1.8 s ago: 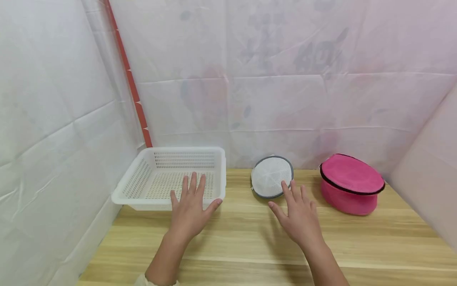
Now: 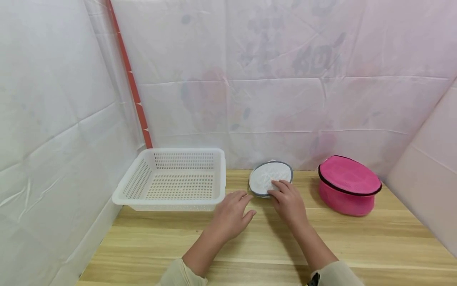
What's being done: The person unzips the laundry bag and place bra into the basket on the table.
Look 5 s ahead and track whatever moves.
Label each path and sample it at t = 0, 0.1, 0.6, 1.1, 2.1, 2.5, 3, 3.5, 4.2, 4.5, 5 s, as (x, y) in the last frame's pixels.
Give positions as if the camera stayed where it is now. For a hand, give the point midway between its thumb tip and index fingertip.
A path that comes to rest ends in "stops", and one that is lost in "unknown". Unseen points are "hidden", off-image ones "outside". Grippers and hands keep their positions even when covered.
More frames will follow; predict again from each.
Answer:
white mesh laundry bag with gray zipper: (271, 179) (271, 180) (262, 191) (260, 199) (258, 204) (258, 208) stops
right hand: (278, 196) (278, 196) (277, 204) (278, 207) (272, 208) (273, 208) (267, 211) (260, 213) (265, 209) stops

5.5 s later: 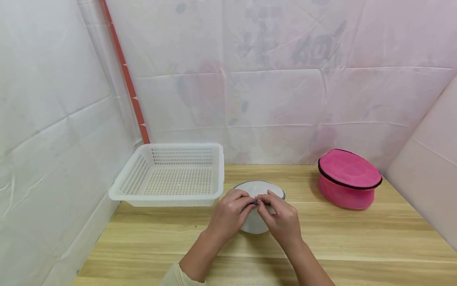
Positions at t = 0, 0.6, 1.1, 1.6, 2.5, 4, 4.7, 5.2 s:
left hand: (263, 206) (261, 205) (263, 205) (262, 204) (260, 206) (251, 200) (254, 200) (260, 203)

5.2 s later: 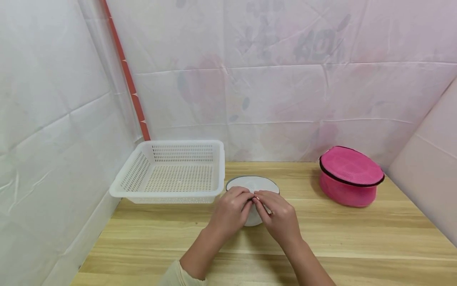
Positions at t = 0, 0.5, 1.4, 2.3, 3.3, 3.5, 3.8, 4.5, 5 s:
left hand: (261, 201) (259, 202) (252, 196) (262, 199) (257, 199) (255, 197) (254, 197) (252, 195) (250, 194)
right hand: (262, 200) (265, 199) (268, 197) (262, 199) (267, 198) (268, 197) (268, 197) (271, 196) (267, 197)

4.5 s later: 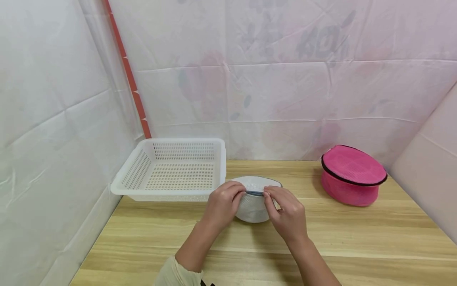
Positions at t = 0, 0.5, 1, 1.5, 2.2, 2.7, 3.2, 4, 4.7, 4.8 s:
left hand: (253, 194) (251, 193) (261, 198) (262, 200) (260, 200) (257, 197) (256, 196) (263, 200) (256, 196) (256, 195)
right hand: (273, 195) (268, 196) (264, 198) (262, 199) (266, 198) (270, 196) (264, 198) (266, 198) (271, 195) (271, 195)

